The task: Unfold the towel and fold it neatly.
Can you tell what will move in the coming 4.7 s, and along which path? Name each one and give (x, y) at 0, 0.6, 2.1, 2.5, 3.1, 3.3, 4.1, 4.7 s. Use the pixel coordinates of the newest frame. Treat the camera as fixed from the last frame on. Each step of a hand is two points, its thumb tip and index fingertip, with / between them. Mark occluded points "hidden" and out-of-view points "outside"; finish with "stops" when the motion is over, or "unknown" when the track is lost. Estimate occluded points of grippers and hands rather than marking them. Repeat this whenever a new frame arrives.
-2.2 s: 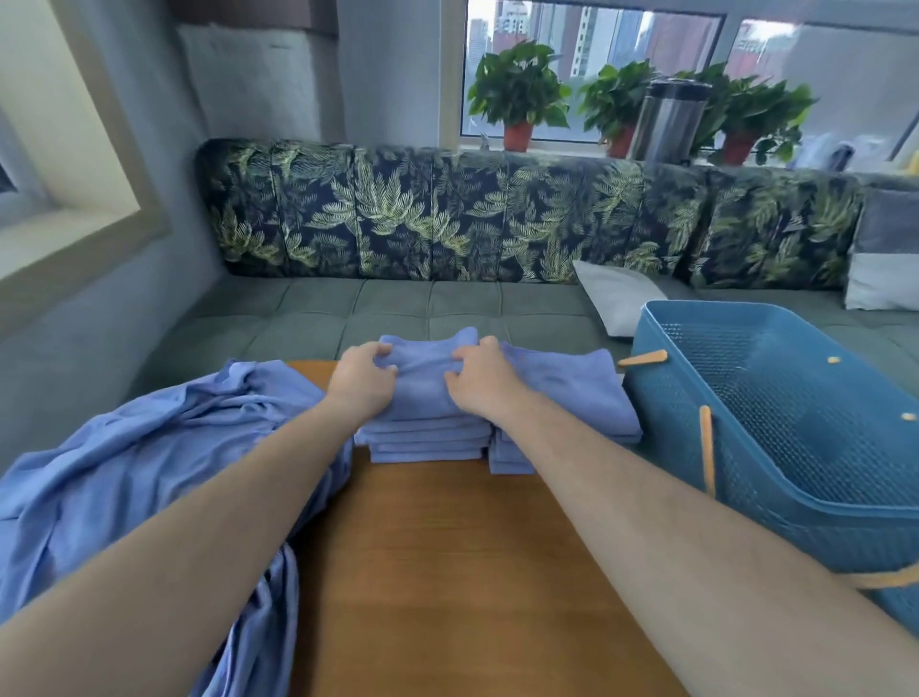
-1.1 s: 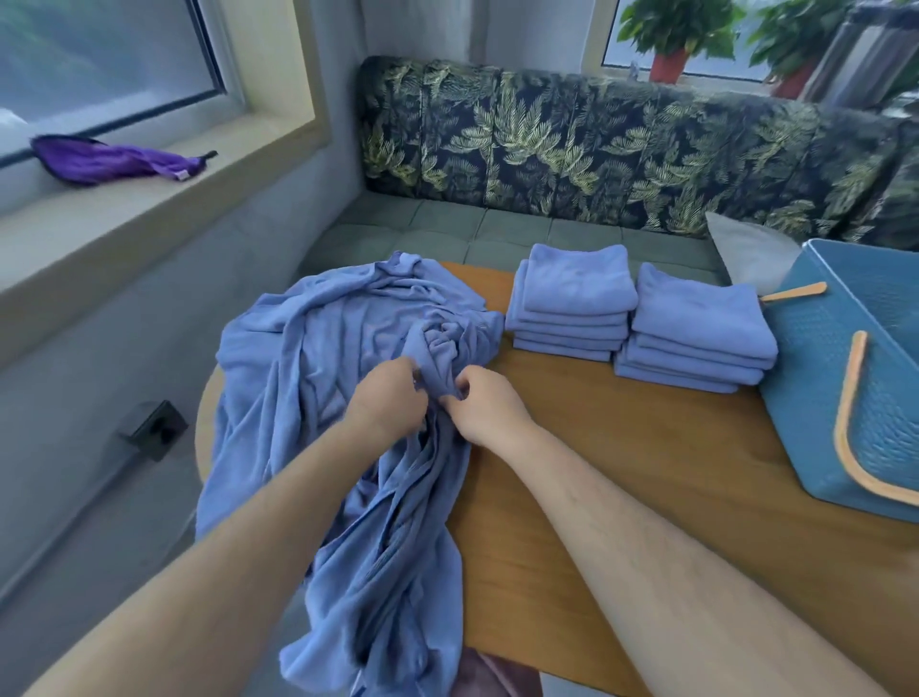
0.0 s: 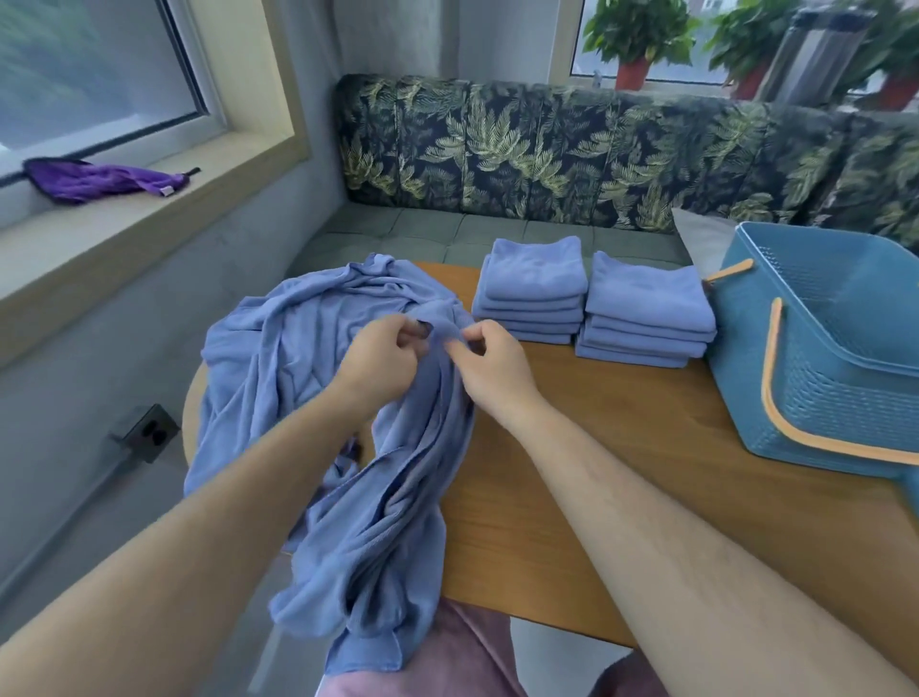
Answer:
blue towel: (395, 481) (378, 432) (546, 394) (662, 291) (635, 439) (639, 358) (599, 468) (599, 484)
left hand: (412, 345)/(423, 344) (408, 308)/(399, 328) (484, 241)/(500, 228) (479, 82)/(500, 48) (506, 190)/(503, 167) (504, 159)/(504, 141) (468, 475)/(465, 483) (538, 458)/(529, 471)
right hand: (454, 340)/(459, 347) (430, 293)/(453, 293) (747, 307)/(739, 285) outside (893, 260)/(888, 213) (912, 178)/(889, 169) (750, 546)/(732, 542) (678, 507)/(670, 500)

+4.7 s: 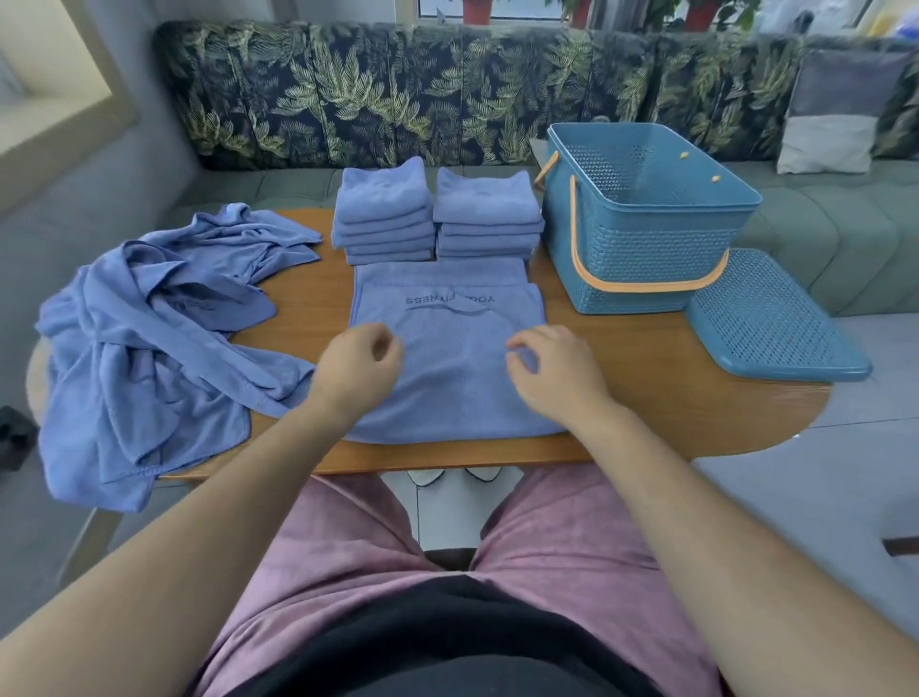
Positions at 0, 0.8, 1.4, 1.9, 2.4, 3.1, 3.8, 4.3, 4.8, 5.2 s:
blue towel: (449, 352) (445, 387) (450, 404) (451, 406) (451, 414) (434, 316) (416, 185) (421, 197) (434, 332) (440, 355)
left hand: (393, 340)/(390, 355) (432, 401)/(420, 373) (382, 321)/(374, 315) (370, 307)/(370, 310) (372, 310)/(369, 313) (310, 171)/(296, 175) outside (265, 72)/(258, 77) (303, 313)/(297, 319) (338, 290)/(335, 299)
right hand: (511, 353)/(510, 353) (469, 391)/(476, 353) (522, 316)/(525, 314) (527, 304)/(528, 304) (524, 313)/(527, 314) (559, 177)/(557, 176) outside (583, 86)/(571, 91) (574, 319)/(563, 317) (545, 304)/(538, 306)

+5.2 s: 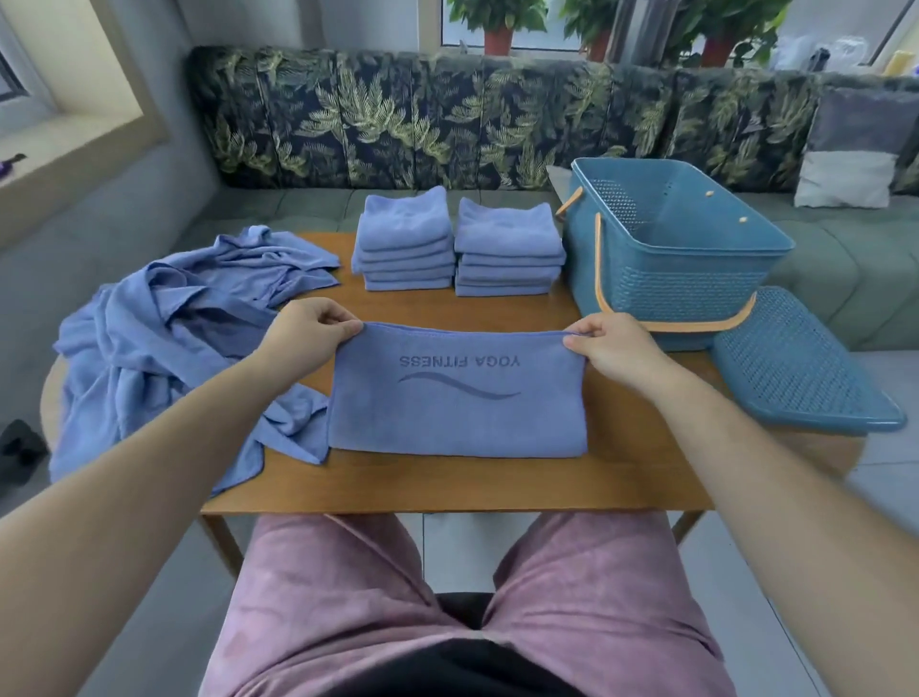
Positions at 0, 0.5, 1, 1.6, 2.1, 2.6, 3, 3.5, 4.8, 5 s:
blue towel: (459, 391) (459, 398) (453, 399) (455, 387) (468, 405) (468, 420) (465, 390) (465, 376) (503, 194) (504, 222)
left hand: (359, 322)/(356, 330) (370, 340)/(359, 327) (402, 368)/(395, 340) (409, 380)/(412, 371) (427, 510)/(423, 469) (422, 483)/(418, 478) (415, 347)/(407, 360) (440, 345)/(435, 324) (463, 178)/(465, 156) (477, 210)/(472, 217)
right hand: (568, 342)/(561, 344) (558, 358)/(558, 333) (515, 368)/(527, 344) (480, 394)/(473, 381) (534, 511)/(515, 474) (534, 477)/(529, 464) (515, 355)/(517, 354) (495, 337)/(489, 324) (544, 188)/(541, 169) (533, 219)/(538, 196)

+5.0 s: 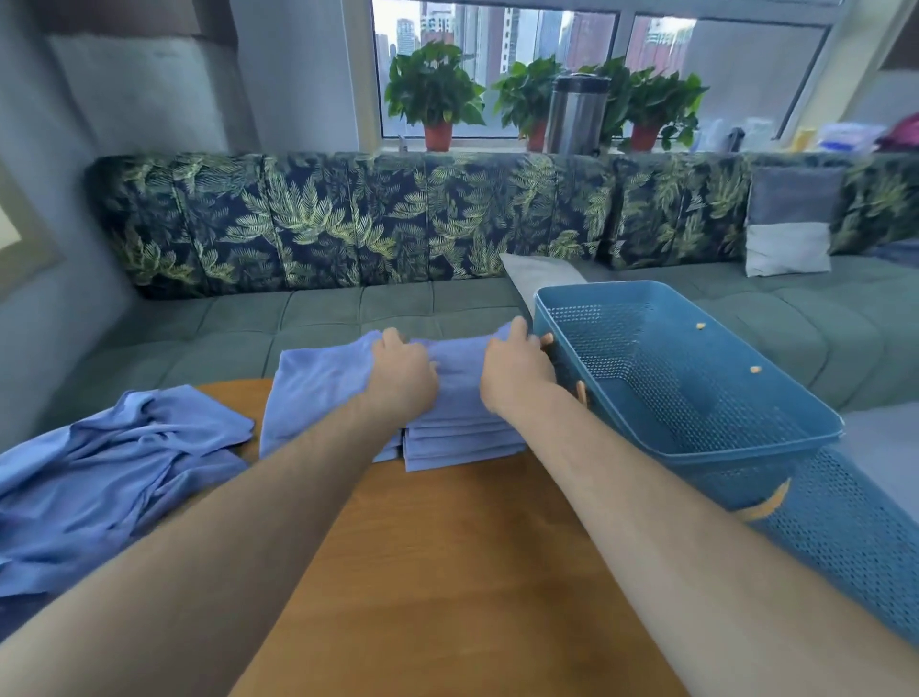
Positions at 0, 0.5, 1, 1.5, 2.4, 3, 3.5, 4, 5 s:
blue towel: hidden hidden outside outside (439, 608) (389, 668) (327, 696) (326, 689) (357, 511)
left hand: (425, 362)/(419, 368) (415, 391)/(413, 412) outside outside (414, 572)/(404, 567) (330, 547)/(326, 561) outside outside (37, 386)/(57, 379)
right hand: (496, 373)/(498, 340) (433, 398)/(428, 389) (21, 632)/(39, 623) outside (512, 646)/(523, 644) (560, 562)/(566, 570) (629, 388)/(601, 399) (626, 393)/(603, 390) (596, 367)/(577, 376)

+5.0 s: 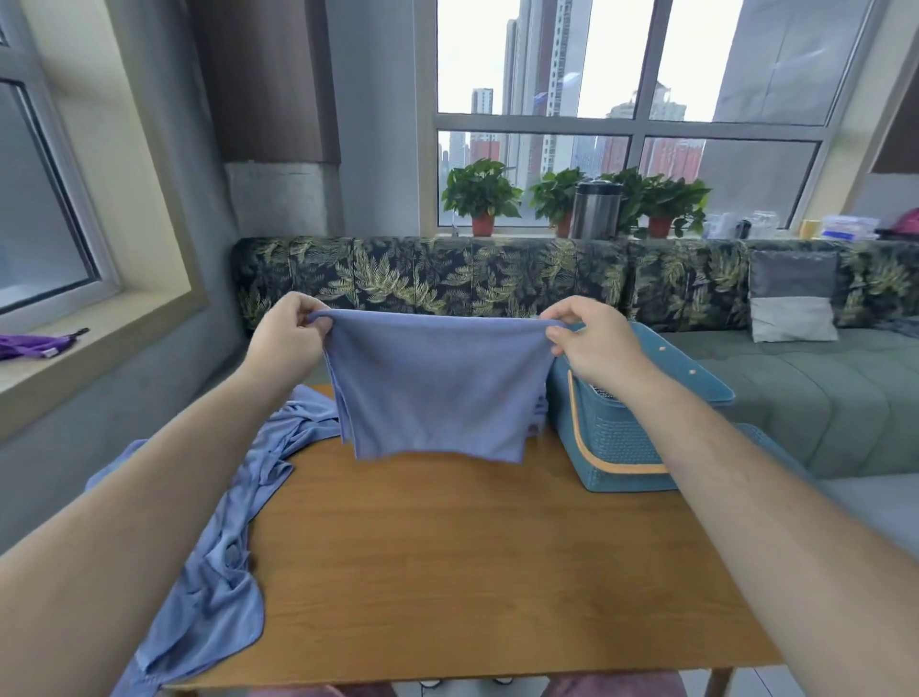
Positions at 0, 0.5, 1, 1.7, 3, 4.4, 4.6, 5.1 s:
blue towel: (442, 382) (447, 510) (448, 547) (452, 594) (453, 592) (447, 549) (440, 469) (443, 442)
left hand: (323, 318)/(328, 317) (344, 497)/(344, 504) (364, 504)/(368, 531) (405, 515)/(408, 502) (376, 494)/(385, 485) (363, 437)/(362, 440) (353, 377)/(348, 375) (345, 414)/(341, 416)
right hand: (554, 325)/(544, 326) (553, 510)/(547, 511) (541, 526)/(538, 538) (509, 509)/(501, 496) (542, 489)/(533, 486) (541, 444)/(539, 446) (540, 387)/(541, 374) (551, 432)/(547, 431)

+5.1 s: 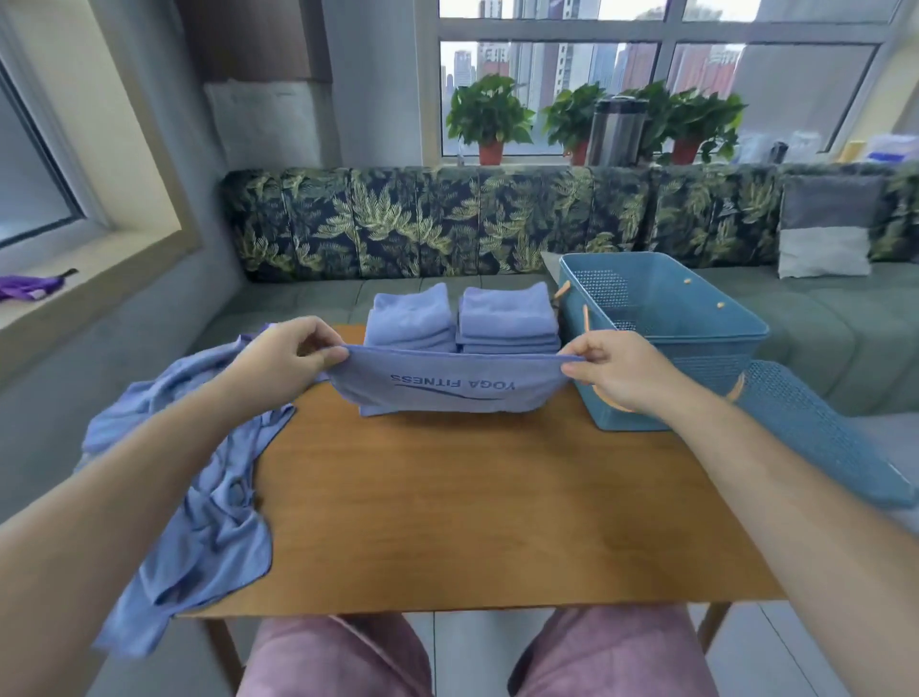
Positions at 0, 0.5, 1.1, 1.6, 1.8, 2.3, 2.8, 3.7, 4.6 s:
blue towel: (448, 381) (450, 461) (445, 446) (441, 446) (441, 446) (442, 449) (456, 478) (458, 506) (469, 500)
left hand: (341, 353)/(337, 354) (361, 431)/(359, 436) (362, 412)/(356, 411) (412, 436)/(413, 412) (391, 437)/(387, 412) (385, 462)/(381, 455) (415, 547)/(415, 535) (411, 592)/(412, 585) (424, 508)/(422, 512)
right hand: (565, 370)/(561, 369) (549, 433)/(542, 429) (524, 403)/(526, 388) (468, 439)/(476, 413) (488, 438)/(498, 412) (460, 478)/(450, 463) (486, 599)/(488, 552) (514, 571)/(512, 571) (523, 502)/(521, 502)

